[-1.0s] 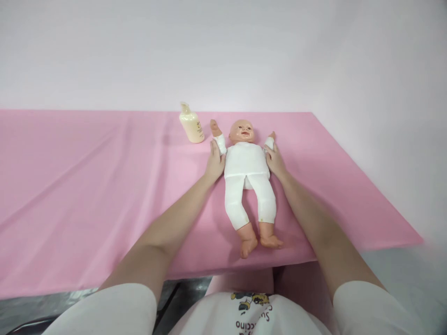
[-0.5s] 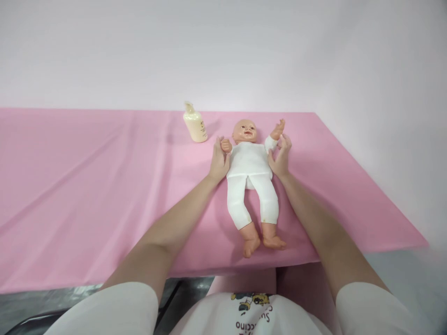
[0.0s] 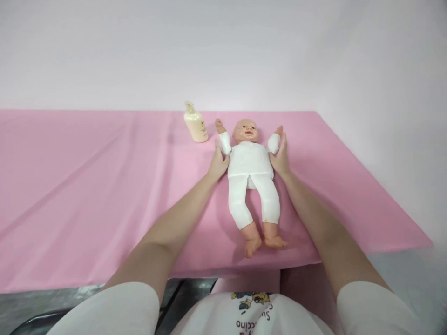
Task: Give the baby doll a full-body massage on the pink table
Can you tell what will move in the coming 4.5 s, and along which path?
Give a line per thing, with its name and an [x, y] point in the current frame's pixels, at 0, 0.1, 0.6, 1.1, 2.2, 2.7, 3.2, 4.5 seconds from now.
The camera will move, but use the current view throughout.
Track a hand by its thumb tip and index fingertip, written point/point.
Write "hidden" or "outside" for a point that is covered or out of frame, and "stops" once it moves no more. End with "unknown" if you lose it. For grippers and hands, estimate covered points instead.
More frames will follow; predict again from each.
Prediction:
left hand: [232, 154]/[216, 137] [233, 154]/[213, 136] [230, 153]/[219, 139] [235, 155]/[214, 134] [231, 153]/[222, 139] [236, 155]/[225, 137] [232, 153]/[220, 138] [228, 152]/[226, 152]
right hand: [268, 149]/[283, 132] [269, 149]/[287, 132] [268, 150]/[271, 136] [266, 149]/[289, 132] [269, 152]/[278, 139] [265, 151]/[275, 134] [269, 153]/[280, 134] [268, 150]/[268, 140]

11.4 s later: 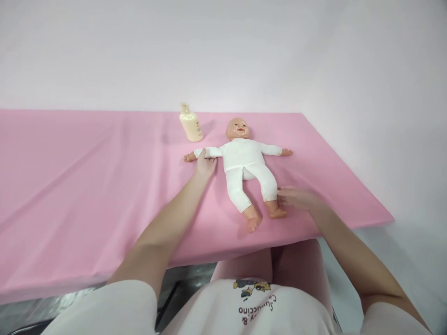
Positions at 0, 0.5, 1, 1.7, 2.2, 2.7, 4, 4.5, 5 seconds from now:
left hand: [204, 146]/[211, 148] [236, 178]/[242, 182] [234, 207]/[250, 205] [221, 207]/[234, 206] [212, 165]/[221, 174] [222, 175]/[230, 186] [229, 200]/[234, 209] [222, 174]/[233, 189] [209, 161]/[219, 167]
right hand: [274, 191]/[270, 191] [271, 145]/[266, 146] [274, 142]/[273, 143] [272, 144]/[275, 143] [258, 154]/[258, 147] [265, 147]/[268, 140] [273, 143]/[274, 143] [259, 150]/[263, 141] unknown

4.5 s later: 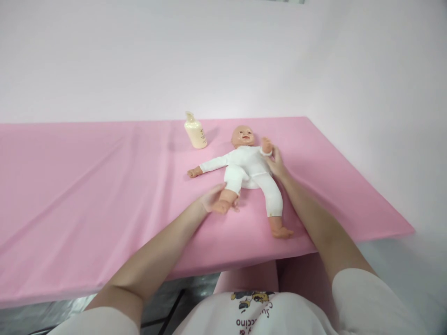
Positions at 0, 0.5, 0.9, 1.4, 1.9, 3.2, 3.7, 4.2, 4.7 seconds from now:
left hand: [225, 183]/[237, 197] [213, 168]/[222, 175] [222, 193]/[235, 208] [220, 190]/[236, 200] [234, 189]/[243, 202] [237, 196]/[246, 207] [250, 160]/[248, 162] [274, 162]/[273, 150] [272, 153]/[275, 150]

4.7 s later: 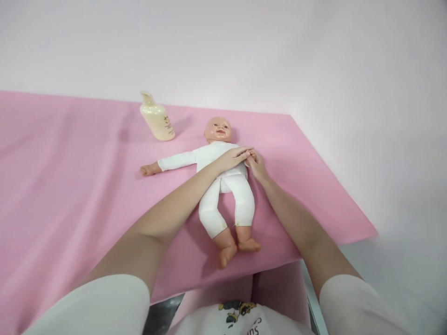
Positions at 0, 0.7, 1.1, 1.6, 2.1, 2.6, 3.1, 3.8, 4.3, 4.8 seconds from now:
left hand: [251, 154]/[255, 150] [250, 155]/[256, 152] [252, 165]/[255, 154] [252, 160]/[256, 154] [253, 164]/[255, 154] [252, 162]/[255, 154] [251, 160]/[255, 154] [250, 156]/[252, 157] [246, 148]/[243, 153] [247, 154]/[250, 151]

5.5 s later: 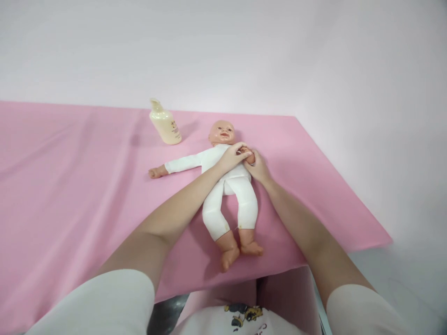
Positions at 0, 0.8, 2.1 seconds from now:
right hand: [243, 160]/[245, 152] [247, 156]/[251, 149] [257, 151]/[246, 146]

